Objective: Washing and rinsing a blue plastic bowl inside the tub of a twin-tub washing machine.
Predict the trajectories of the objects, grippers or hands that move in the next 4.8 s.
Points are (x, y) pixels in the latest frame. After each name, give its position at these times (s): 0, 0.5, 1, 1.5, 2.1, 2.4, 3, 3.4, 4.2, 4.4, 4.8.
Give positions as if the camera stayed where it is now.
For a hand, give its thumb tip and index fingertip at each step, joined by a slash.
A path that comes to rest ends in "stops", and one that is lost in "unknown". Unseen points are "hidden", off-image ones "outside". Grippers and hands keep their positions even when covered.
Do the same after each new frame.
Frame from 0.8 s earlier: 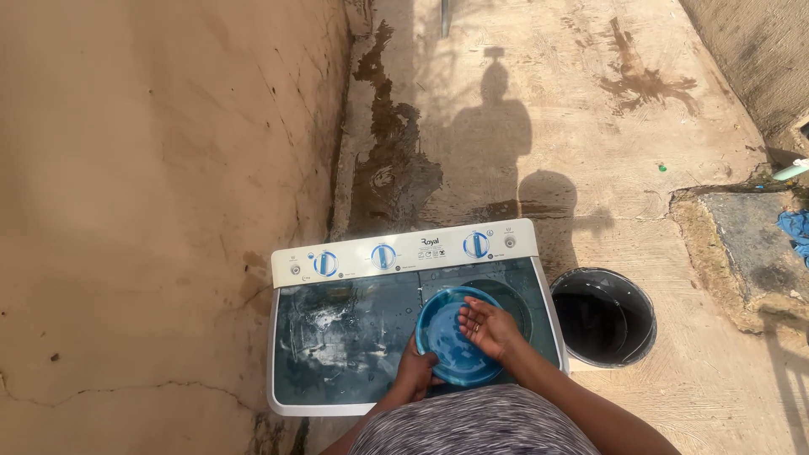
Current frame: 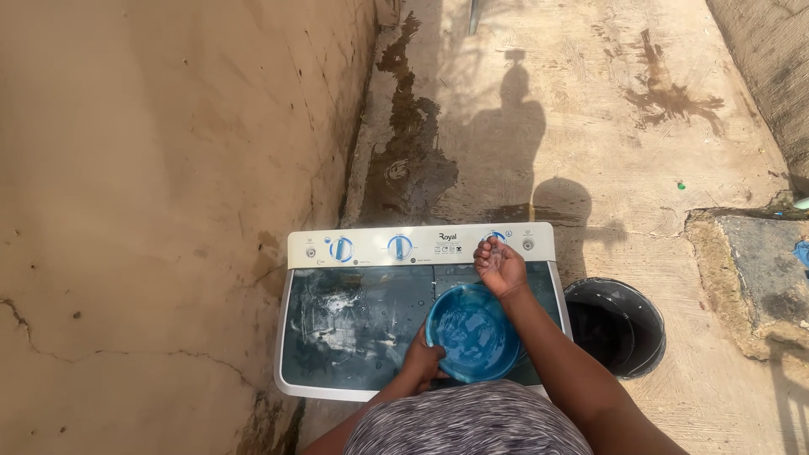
blue plastic bowl: (474, 332) (452, 333) (449, 332) (465, 331) (463, 336) (443, 334) (434, 334) (447, 337) (458, 334) (457, 333) (480, 329)
left hand: (443, 354)/(432, 313) (425, 357)/(408, 322) (423, 356)/(408, 322) (438, 353)/(423, 316) (436, 356)/(423, 320) (417, 356)/(403, 320) (408, 358)/(392, 325) (417, 358)/(404, 323) (430, 357)/(416, 321) (433, 356)/(417, 323) (453, 354)/(435, 319)
right hand: (496, 240)/(494, 241) (442, 222)/(432, 224) (436, 241)/(427, 236) (474, 314)/(471, 309) (462, 271)/(457, 271) (427, 222)/(415, 222) (404, 218)/(397, 218) (451, 255)/(442, 252) (528, 316)/(519, 311) stops

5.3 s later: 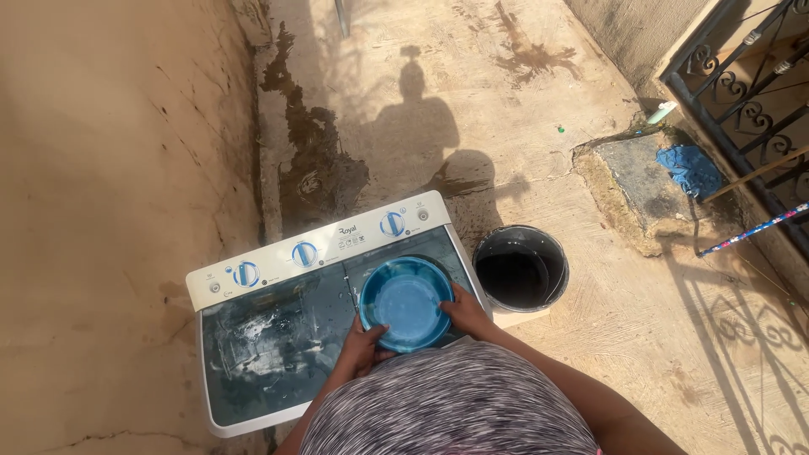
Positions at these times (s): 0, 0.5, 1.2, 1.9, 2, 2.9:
blue plastic bowl: (407, 303) (478, 256) (535, 238) (527, 240) (523, 240) (516, 242)
left hand: (386, 325)/(369, 304) (396, 303)/(393, 294) (451, 259)/(451, 250) (529, 248)/(529, 239) (531, 246)/(529, 237) (532, 232)/(534, 222)
right hand: (441, 304)/(441, 283) (507, 269)/(511, 253) (552, 257)/(559, 249) (538, 257)/(549, 257) (535, 257)/(551, 256) (525, 254)/(542, 260)

